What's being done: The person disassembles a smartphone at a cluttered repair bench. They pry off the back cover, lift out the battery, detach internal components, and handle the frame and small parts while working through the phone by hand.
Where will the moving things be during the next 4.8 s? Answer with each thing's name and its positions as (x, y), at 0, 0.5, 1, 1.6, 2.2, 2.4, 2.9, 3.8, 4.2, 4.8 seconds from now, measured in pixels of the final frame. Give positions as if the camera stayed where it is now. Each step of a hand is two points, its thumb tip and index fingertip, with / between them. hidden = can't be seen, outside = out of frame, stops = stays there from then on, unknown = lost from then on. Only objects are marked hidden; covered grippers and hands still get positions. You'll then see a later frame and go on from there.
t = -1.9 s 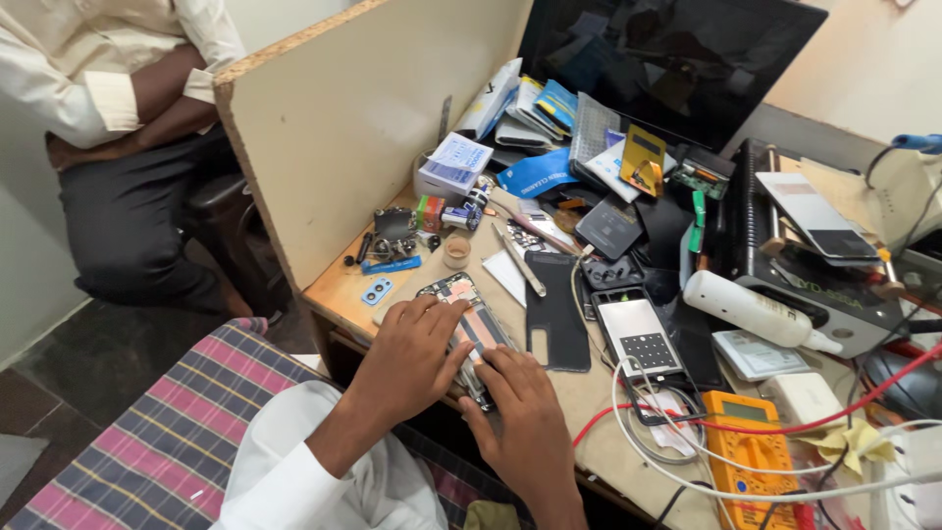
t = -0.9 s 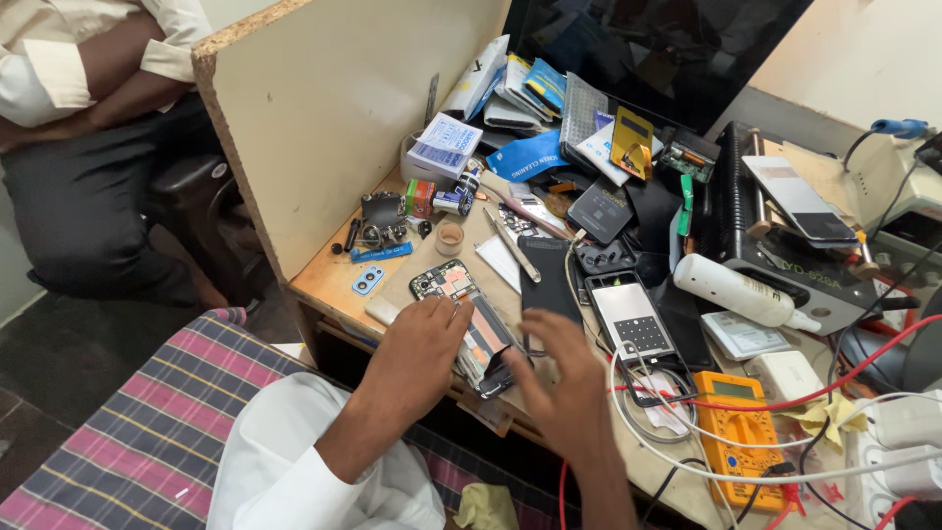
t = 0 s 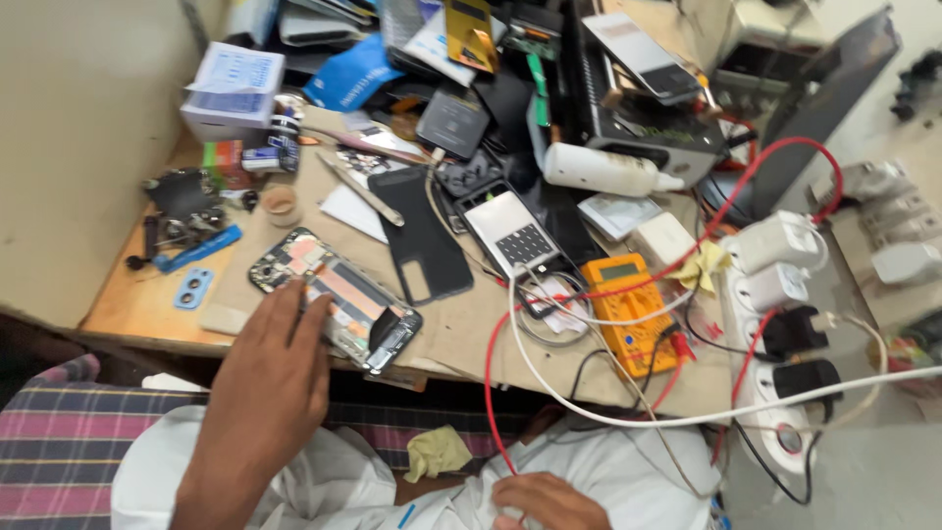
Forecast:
phone inner frame with silver plate: (515, 244) (515, 244) (515, 244) (515, 244) (515, 244) (515, 244) (515, 244) (564, 203) (502, 223) (530, 287)
small black plastic case: (473, 177) (473, 177) (473, 177) (473, 177) (473, 177) (473, 177) (473, 177) (473, 177) (473, 177) (522, 178)
left hand: (318, 349)/(316, 298) (354, 370)/(349, 319) (348, 369)/(347, 335) (360, 355)/(356, 337) (353, 367)/(359, 341) (345, 367)/(356, 342) (338, 368)/(351, 340) (343, 371)/(357, 341) (347, 370)/(357, 339) (352, 371)/(364, 339)
right hand: (493, 511)/(498, 491) (477, 482)/(475, 456) (543, 459)/(532, 448) (475, 469)/(466, 457) (466, 489)/(450, 475) (459, 506)/(451, 487) (383, 507)/(370, 475) (593, 214)/(591, 169) (540, 200)/(537, 173) (534, 212)/(539, 203)

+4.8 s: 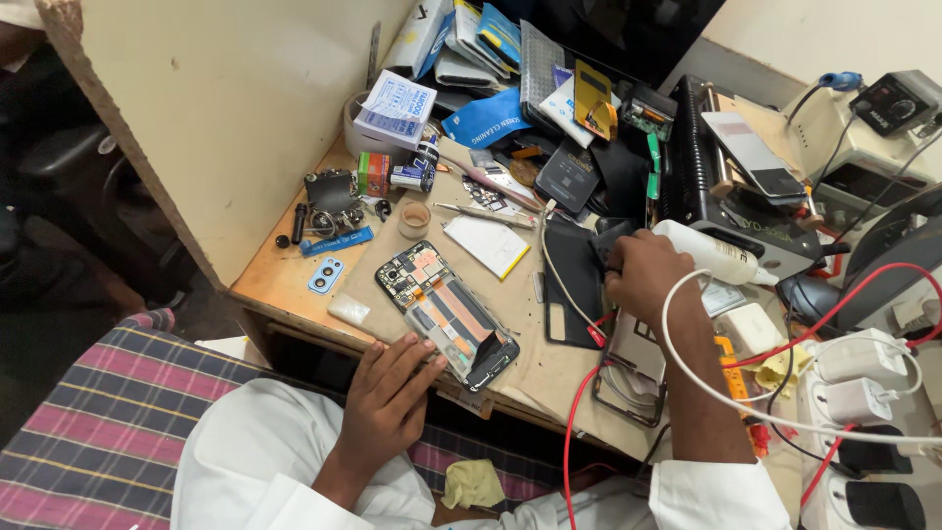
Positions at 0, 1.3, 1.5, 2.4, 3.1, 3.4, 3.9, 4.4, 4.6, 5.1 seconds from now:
opened smartphone body: (447, 315) (447, 315) (447, 315) (439, 299) (435, 302) (434, 302) (433, 302) (432, 301) (440, 300) (441, 303)
white phone battery: (487, 244) (479, 241) (498, 237) (445, 320) (442, 317) (439, 313) (440, 314) stops
left hand: (419, 387)/(442, 359) (428, 378)/(450, 345) (441, 383)/(460, 348) (449, 390)/(470, 366) (450, 388)/(461, 372) (449, 389)/(465, 369) (447, 391)/(465, 366) (446, 391)/(467, 364) (446, 385)/(464, 355) (482, 364)/(467, 320)
right hand: (614, 276)/(619, 269) (488, 265)/(499, 234) (525, 251)/(527, 235) (432, 341)/(475, 278) (455, 335)/(474, 302) (455, 330)/(471, 323) (455, 331)/(470, 316) (457, 326)/(455, 300) (457, 315)/(460, 293) (474, 283)/(470, 260)

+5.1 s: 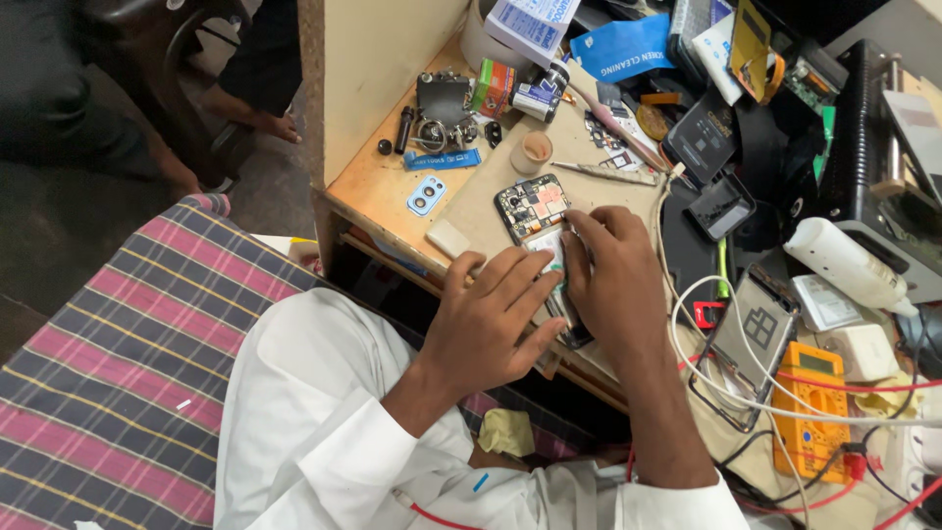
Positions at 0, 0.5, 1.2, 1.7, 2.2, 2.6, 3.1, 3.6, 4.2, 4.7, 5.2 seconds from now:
white phone battery: (553, 271) (558, 275) (562, 277) (560, 276) (564, 275) (563, 275) (556, 273) (566, 273) (580, 281) (567, 275) (567, 275)
left hand: (562, 324)/(556, 274) (558, 323)/(555, 282) (558, 323)/(557, 284) (557, 324)/(557, 284) (545, 316)/(539, 265) (541, 311)/(546, 274) (535, 307)/(540, 271) (533, 306)/(538, 267) (559, 285)/(577, 246) (550, 287)/(582, 253) (564, 336)/(580, 300)
right hand: (567, 236)/(568, 210) (569, 236)/(568, 219) (571, 226)/(569, 216) (578, 240)/(568, 214) (595, 239)/(568, 212) (589, 238)/(561, 210) (582, 258)/(556, 208) (612, 249)/(600, 227) (602, 299)/(602, 279) (808, 283)/outside (719, 298)/(727, 273)

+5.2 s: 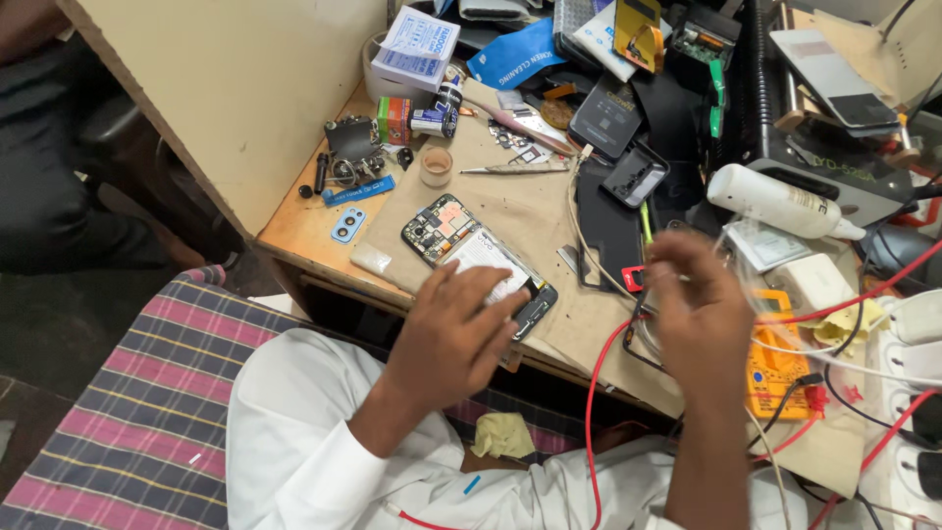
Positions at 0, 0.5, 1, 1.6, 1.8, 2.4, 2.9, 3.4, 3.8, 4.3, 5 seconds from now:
phone inner frame with silver plate: (648, 327) (648, 327) (681, 289) (655, 305) (625, 335) (510, 305) (475, 268) (472, 262) (503, 250) (469, 258) (469, 249)
left hand: (509, 327)/(518, 290) (516, 357)/(521, 327) (516, 354)/(518, 320) (524, 357)/(524, 323) (555, 377)/(555, 335) (470, 301)/(479, 290) (420, 268)/(414, 262) (461, 267)/(447, 235) (447, 271)/(421, 222) (446, 279)/(423, 236) (476, 284)/(451, 228)
right hand: (654, 261)/(655, 235) (555, 352)/(535, 304) (669, 366)/(630, 303) (686, 381)/(689, 362) (657, 418)/(662, 404) (489, 371)/(552, 265) (474, 314)/(488, 237) (479, 318)/(497, 253) (504, 303)/(526, 236) (479, 319)/(487, 256) (480, 317)/(484, 253)

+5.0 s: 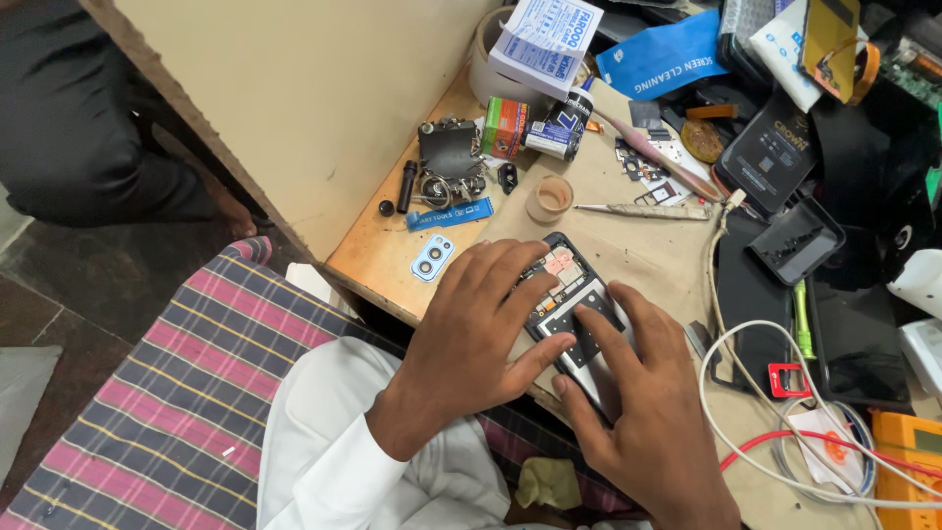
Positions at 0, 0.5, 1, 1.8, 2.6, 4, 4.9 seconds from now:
opened smartphone body: (581, 318) (576, 315) (575, 316) (574, 313) (576, 315) (581, 409) (586, 355)
phone inner frame with silver plate: (589, 330) (583, 326) (582, 327) (583, 325) (587, 326) (588, 419) (585, 364)
left hand: (570, 344)/(551, 273) (549, 358)/(516, 252) (547, 342)/(527, 250) (546, 344)/(525, 246) (550, 343)/(528, 244) (551, 436)/(562, 430) (572, 368)/(578, 364)
right hand: (565, 380)/(584, 307) (571, 384)/(569, 295) (559, 368)/(573, 297) (560, 370)/(569, 297) (569, 371)/(579, 303) (654, 482)/(678, 419) (652, 432)/(648, 418)

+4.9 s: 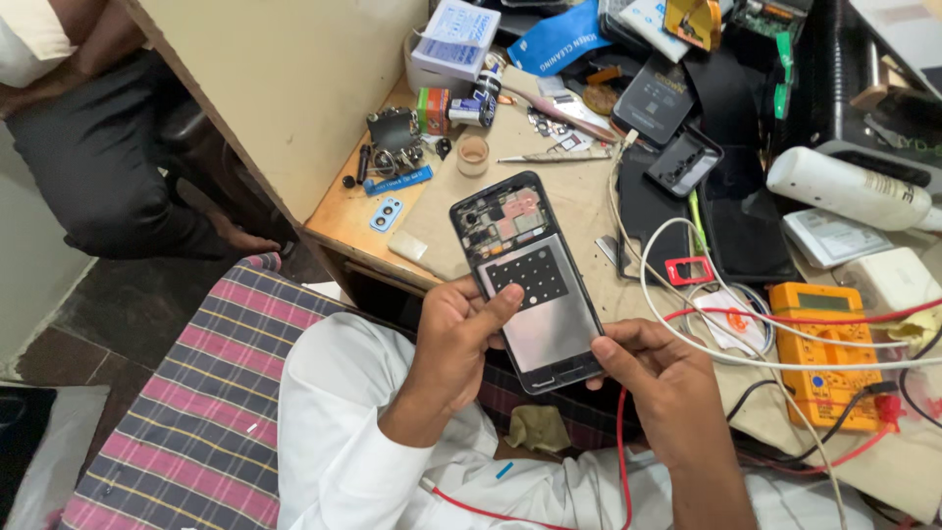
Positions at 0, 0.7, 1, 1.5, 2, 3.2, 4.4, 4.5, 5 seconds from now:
opened smartphone body: (528, 283) (552, 264) (563, 258) (567, 291) (543, 294) (510, 232) (522, 244) (523, 244) (457, 277)
phone inner frame with silver plate: (533, 294) (554, 275) (562, 269) (564, 302) (540, 304) (518, 233) (533, 244) (534, 246) (467, 275)
left hand: (513, 290)/(523, 291) (537, 271)/(550, 266) (539, 248)/(560, 248) (540, 265)/(568, 270) (527, 258)/(552, 269) (454, 224)/(502, 208) (519, 279)/(513, 218) (519, 281)/(511, 222) (453, 310)/(441, 260)
right hand: (602, 348)/(601, 340) (598, 314)/(598, 295) (605, 287)/(607, 279) (651, 234)/(637, 221) (579, 257)/(600, 216) (518, 312)/(554, 225) (547, 232)/(515, 204) (542, 236)/(512, 200) (638, 187)/(629, 167)

